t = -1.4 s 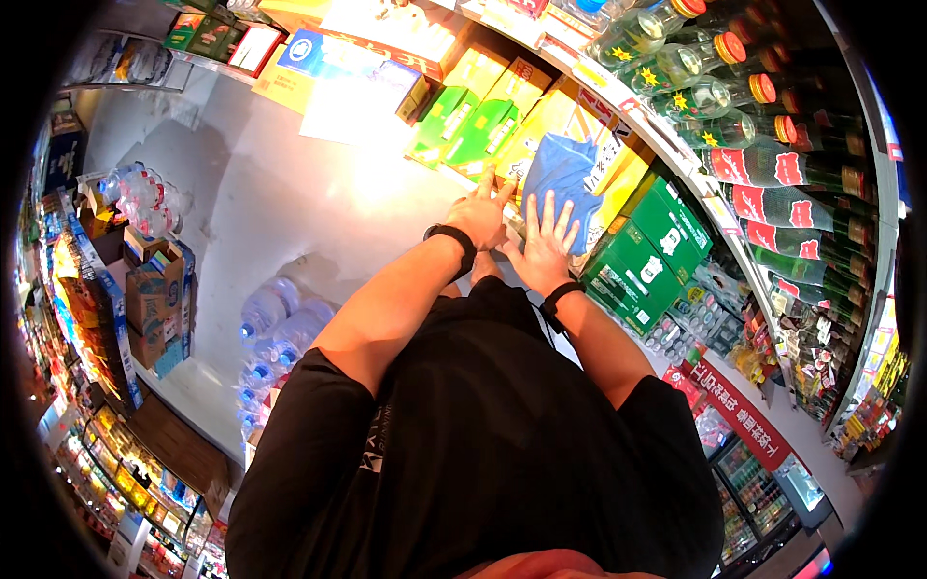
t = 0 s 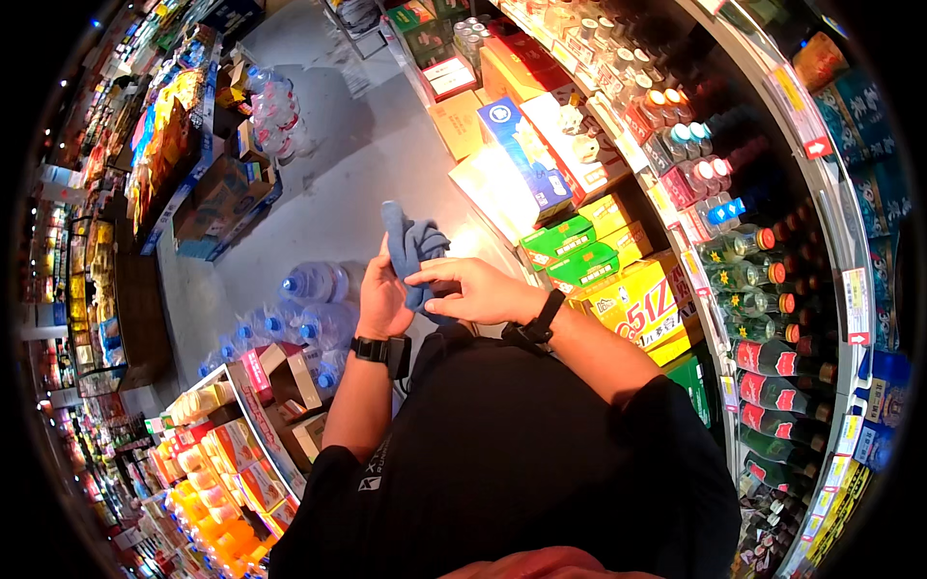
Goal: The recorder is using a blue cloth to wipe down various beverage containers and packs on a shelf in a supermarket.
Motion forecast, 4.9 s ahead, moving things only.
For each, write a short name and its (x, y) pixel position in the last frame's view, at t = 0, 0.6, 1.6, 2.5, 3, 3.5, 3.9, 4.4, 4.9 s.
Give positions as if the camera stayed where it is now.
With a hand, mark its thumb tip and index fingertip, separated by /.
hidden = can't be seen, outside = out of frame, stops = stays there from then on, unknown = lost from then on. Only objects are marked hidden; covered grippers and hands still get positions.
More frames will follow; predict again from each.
blue cloth: (411, 249) (430, 199) (491, 127) (468, 136) (455, 138) (457, 141) (471, 136) (434, 90) (339, 90)
long blue and white carton: (524, 153) (524, 153) (524, 153) (524, 153) (515, 139) stops
left hand: (391, 245)/(407, 215) (424, 206)/(435, 183) (463, 136)/(469, 133) (467, 129)/(472, 131) (454, 126)/(458, 131) (454, 129)/(457, 133) (467, 117)/(475, 125) (427, 87)/(440, 75) (345, 104)/(352, 100)
right hand: (432, 305)/(408, 268) (433, 186)/(441, 184) (491, 142)/(502, 121) (475, 138)/(481, 121) (530, 160)/(540, 152) (540, 170)/(554, 154) (482, 156)/(493, 138) (429, 98)/(441, 85) (338, 77)/(328, 70)

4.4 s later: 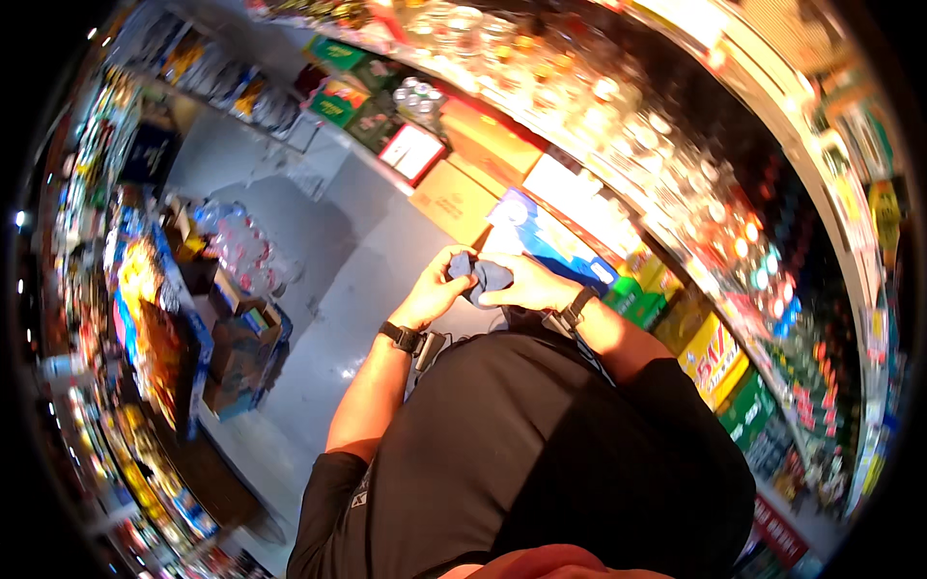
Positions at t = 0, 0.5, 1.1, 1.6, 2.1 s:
blue cloth: (479, 276) (369, 321) (253, 378) (236, 403) (207, 330)
left hand: (471, 278)/(475, 250) (385, 333)/(384, 315) (248, 394)/(248, 371) (228, 393)/(229, 384) (182, 326)/(188, 309)
right hand: (484, 297)/(478, 257) (363, 314)/(341, 304) (241, 360)/(228, 328) (255, 355)/(254, 338) (216, 315)/(225, 310)

